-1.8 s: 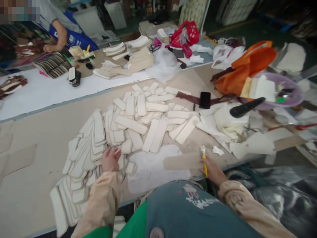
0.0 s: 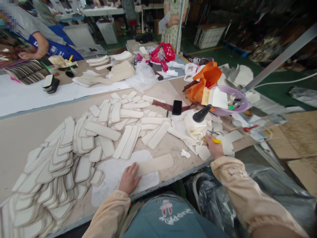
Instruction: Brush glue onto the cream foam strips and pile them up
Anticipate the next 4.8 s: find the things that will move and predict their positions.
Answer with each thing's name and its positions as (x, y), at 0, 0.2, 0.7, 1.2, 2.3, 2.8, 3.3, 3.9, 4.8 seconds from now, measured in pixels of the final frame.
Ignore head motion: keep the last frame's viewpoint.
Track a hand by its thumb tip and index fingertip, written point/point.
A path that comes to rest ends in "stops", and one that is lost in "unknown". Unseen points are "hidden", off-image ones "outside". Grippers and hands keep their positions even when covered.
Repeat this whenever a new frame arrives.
yellow-handled glue brush: (212, 139) (207, 137) (213, 142) (186, 162) (168, 164) (161, 170) (153, 173) (178, 165) (146, 172)
right hand: (206, 137)/(205, 140) (201, 136)/(201, 138) (204, 139)/(204, 142) (180, 161)/(178, 161) (162, 163)/(162, 164) (155, 169)/(155, 170) (148, 172)/(148, 174) (173, 163)/(173, 163) (141, 171)/(141, 174)

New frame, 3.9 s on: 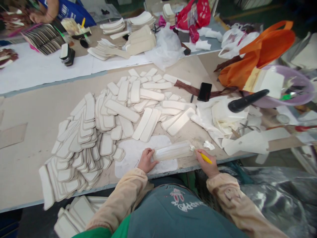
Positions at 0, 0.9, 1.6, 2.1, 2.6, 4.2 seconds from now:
yellow-handled glue brush: (203, 155) (168, 157) (175, 156) (206, 161) (201, 164) (204, 156)
cream foam strip: (142, 124) (142, 124) (142, 124) (142, 124) hidden (175, 161)
left hand: (158, 162)/(156, 150) (158, 162)/(155, 151) (158, 163)/(155, 152) (148, 152)/(147, 143) unknown
right hand: (197, 153)/(196, 152) (163, 156)/(162, 158) (170, 154)/(169, 156) (197, 156)/(196, 154) (193, 162)/(194, 158) (196, 157)/(198, 154)

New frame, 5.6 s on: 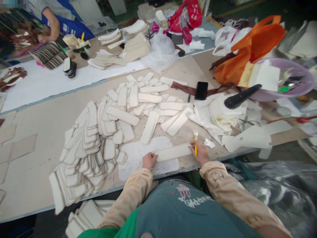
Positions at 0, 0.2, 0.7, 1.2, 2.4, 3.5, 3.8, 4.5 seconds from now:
yellow-handled glue brush: (196, 145) (195, 145) (195, 145) (176, 159) (189, 153) (197, 152) (194, 154) (197, 151)
left hand: (156, 155)/(155, 158) (156, 156)/(155, 158) (156, 155)/(155, 158) (156, 155)/(155, 158) (154, 156)/(151, 153) (153, 156)/(152, 155) (154, 156)/(152, 155) (160, 154)/(156, 151)
right hand: (191, 147)/(191, 145) (191, 147)/(191, 145) (191, 146)/(190, 144) (174, 163)/(173, 160) (187, 156)/(185, 152) (192, 154)/(191, 148) (190, 156)/(188, 150) (188, 156)/(189, 147)

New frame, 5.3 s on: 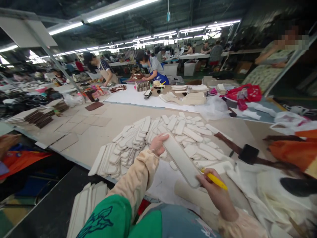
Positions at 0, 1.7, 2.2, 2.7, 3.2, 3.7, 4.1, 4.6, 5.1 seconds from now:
yellow-handled glue brush: (214, 179) (217, 186) (217, 207) (224, 224) (192, 196) (204, 199) (224, 212) (206, 204) (209, 212)
cream foam strip: (181, 161) (146, 126) stops
left hand: (170, 135)/(171, 134) (150, 119)/(149, 118) (179, 191)/(181, 180) (179, 190)/(181, 181) (175, 191)/(177, 188) stops
right hand: (199, 176)/(204, 174) (211, 182)/(213, 183) (209, 199)/(208, 201) (216, 215)/(214, 216) (188, 194)/(186, 196) (199, 195)/(197, 198) (217, 205)/(215, 207) (202, 200)/(200, 205) (207, 208)/(206, 210)

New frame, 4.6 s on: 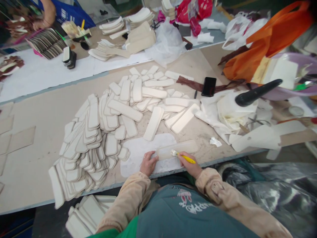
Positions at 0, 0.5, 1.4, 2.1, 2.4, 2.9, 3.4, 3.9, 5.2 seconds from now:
yellow-handled glue brush: (185, 157) (189, 159) (173, 159) (199, 155) (190, 162) (199, 162) (207, 162) (218, 158) (199, 147)
cream foam strip: (154, 123) (154, 123) (154, 123) (154, 123) (154, 123) (154, 123) (154, 122) (152, 121) (176, 150)
left hand: (156, 160)/(158, 158) (156, 160)/(158, 158) (157, 160)/(158, 158) (156, 159)/(158, 158) (156, 160)/(157, 158) (150, 133)/(146, 131) (149, 133)/(147, 131) (151, 136)/(152, 136) (157, 154)/(155, 151)
right hand: (181, 156)/(180, 160) (186, 158)/(186, 159) (168, 158)/(168, 162) (195, 155)/(193, 155) (185, 162)/(181, 161) unknown

